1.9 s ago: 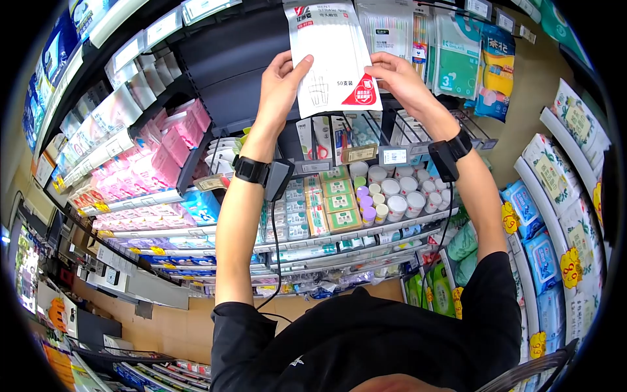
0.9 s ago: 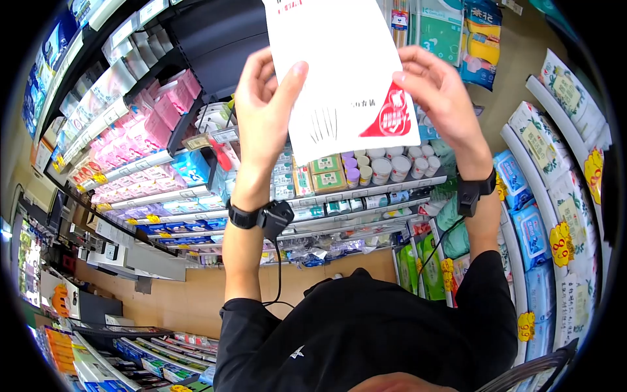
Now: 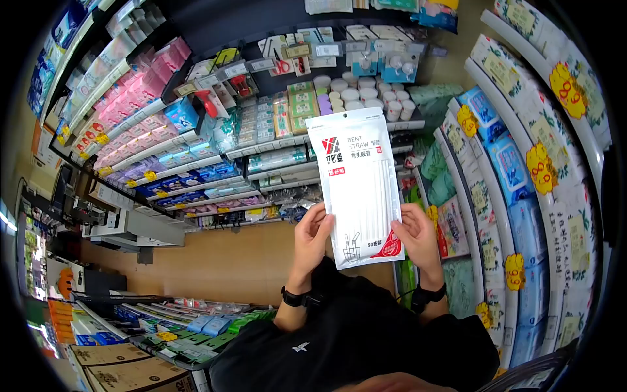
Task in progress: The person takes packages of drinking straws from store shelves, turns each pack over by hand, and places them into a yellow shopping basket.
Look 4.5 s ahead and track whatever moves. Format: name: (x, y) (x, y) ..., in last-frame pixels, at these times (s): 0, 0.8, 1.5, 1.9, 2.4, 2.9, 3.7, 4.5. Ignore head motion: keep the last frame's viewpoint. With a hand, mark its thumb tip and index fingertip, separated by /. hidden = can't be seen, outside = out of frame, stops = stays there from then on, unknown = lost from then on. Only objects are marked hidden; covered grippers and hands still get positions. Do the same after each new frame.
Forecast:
white and red straw pack: (357, 188) (363, 217) (370, 221) (379, 217) (372, 217) (367, 225) (363, 230) (359, 230)
left hand: (332, 218)/(332, 203) (357, 249)/(348, 222) (376, 251)/(357, 217) (351, 232)/(341, 215) (341, 238)/(342, 229) (334, 241)/(337, 233) (345, 253)/(337, 242) (353, 260)/(348, 254)
right hand: (393, 223)/(393, 212) (376, 258)/(385, 225) (386, 252)/(387, 231) (407, 247)/(404, 228) (404, 246)/(403, 230) (399, 251)/(402, 231) (394, 259)/(404, 235) (368, 271)/(379, 243)

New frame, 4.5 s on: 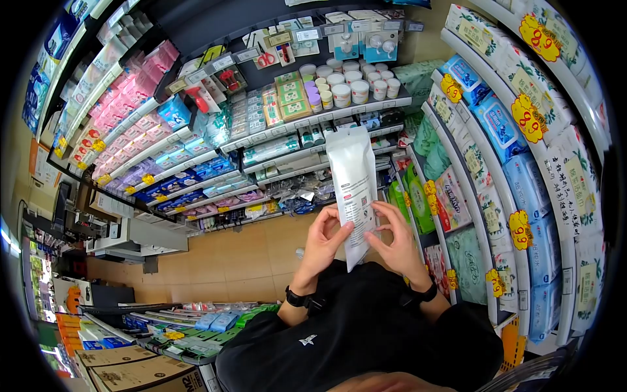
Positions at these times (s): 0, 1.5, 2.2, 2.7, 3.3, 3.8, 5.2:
white and red straw pack: (354, 194) (390, 282) outside outside hidden hidden hidden
left hand: (351, 225)/(345, 220) (364, 271)/(365, 260) outside unknown
right hand: (368, 236)/(375, 206) (406, 274)/(406, 251) (442, 376)/(457, 356) outside outside outside outside

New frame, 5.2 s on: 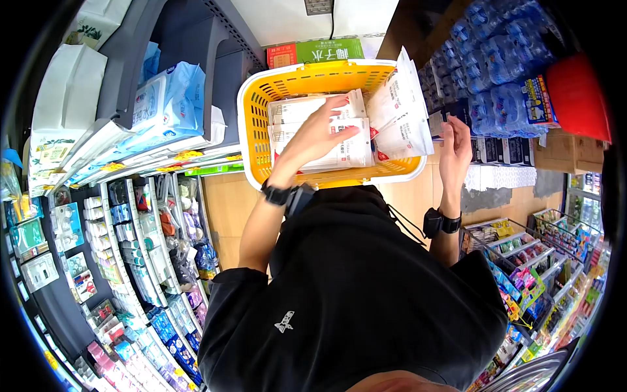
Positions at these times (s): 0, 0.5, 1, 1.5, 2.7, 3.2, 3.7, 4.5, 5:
yellow shopping basket: (331, 124) (332, 125) (332, 123) (344, 118) (334, 48) stops
left hand: (358, 135)/(343, 100) (250, 146)/(229, 138) (261, 165)/(256, 153) (257, 168)/(254, 146) (247, 75)/(247, 66) (245, 77)/(237, 74) (273, 160)/(262, 132) (174, 358)/(162, 350) (164, 351)/(156, 343)
right hand: (449, 127)/(450, 119) (432, 117)/(418, 115) (419, 123)/(414, 115) (448, 127)/(444, 114) (426, 44)/(420, 40) (437, 56)/(426, 52) (435, 134)/(414, 106) (157, 332)/(135, 309) (139, 328)/(125, 309)

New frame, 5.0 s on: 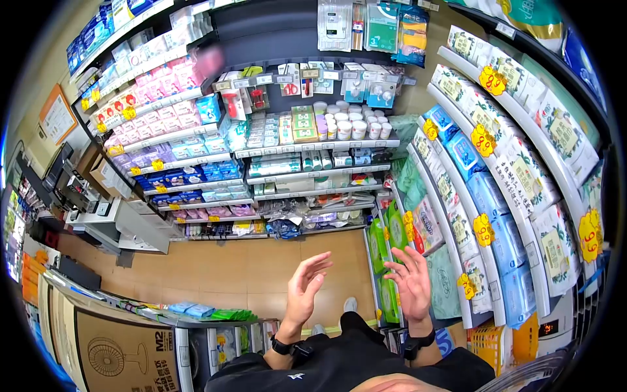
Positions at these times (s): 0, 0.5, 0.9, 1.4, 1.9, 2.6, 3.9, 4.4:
striped straw pack with green label: (334, 25) (334, 25) (334, 25) (334, 25) (334, 21) (335, 24) (353, 29) (344, 53)
left hand: (322, 275)/(323, 256) (354, 199)/(350, 182) (356, 170)/(350, 158) (342, 86)/(337, 76) (327, 32)/(314, 29) (323, 32)/(317, 32) (340, 28)/(338, 25) (334, 56)/(332, 52)
right hand: (411, 281)/(408, 246) (424, 192)/(416, 171) (410, 156)/(401, 142) (382, 80)/(377, 70) (354, 41)/(354, 39) (349, 42)/(351, 40) (373, 42)/(372, 37) (369, 72)/(368, 66)

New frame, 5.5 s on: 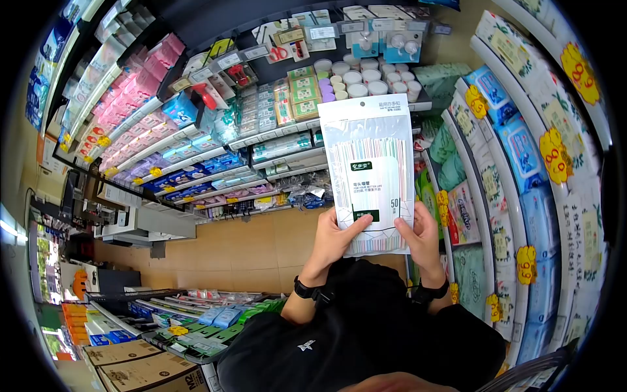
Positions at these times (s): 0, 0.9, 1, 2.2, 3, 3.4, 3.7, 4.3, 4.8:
striped straw pack with green label: (368, 176) (344, 196) (343, 197) (369, 201) (358, 198) (357, 196) (355, 195) (345, 192) (363, 196)
left hand: (369, 218)/(368, 208) (337, 228)/(340, 215) (341, 230)/(342, 213) (348, 228)/(348, 212) (336, 224)/(340, 218) (333, 221)/(340, 217) (330, 218)/(337, 210) (341, 222)/(334, 201) (355, 232)/(350, 207)
right hand: (397, 220)/(398, 208) (373, 234)/(382, 212) (377, 233)/(388, 207) (388, 225)/(383, 214) (381, 222)/(383, 209) (380, 222)/(390, 197) (378, 225)/(396, 192) (368, 235)/(372, 207) (374, 226)/(377, 206)

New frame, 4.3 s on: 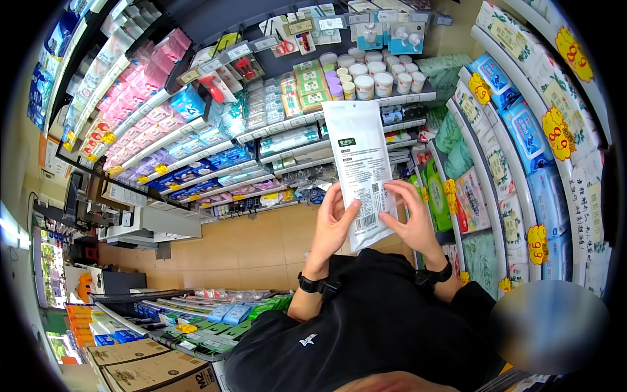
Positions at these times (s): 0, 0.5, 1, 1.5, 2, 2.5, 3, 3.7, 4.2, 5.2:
striped straw pack with green label: (362, 172) (378, 177) (379, 191) (392, 234) (439, 320) outside hidden hidden hidden outside
left hand: (359, 202)/(351, 182) (372, 213)/(365, 189) (368, 214)/(365, 198) (375, 260)/(374, 242) (412, 337)/(418, 323) (447, 388)/(456, 381) outside/(513, 380) (517, 383)/(524, 377) (518, 380)/(524, 374) (516, 391)/(522, 385)
right hand: (385, 216)/(388, 187) (391, 207)/(392, 188) (402, 222)/(399, 201) (406, 274)/(410, 249) (429, 356)/(440, 339) outside unknown

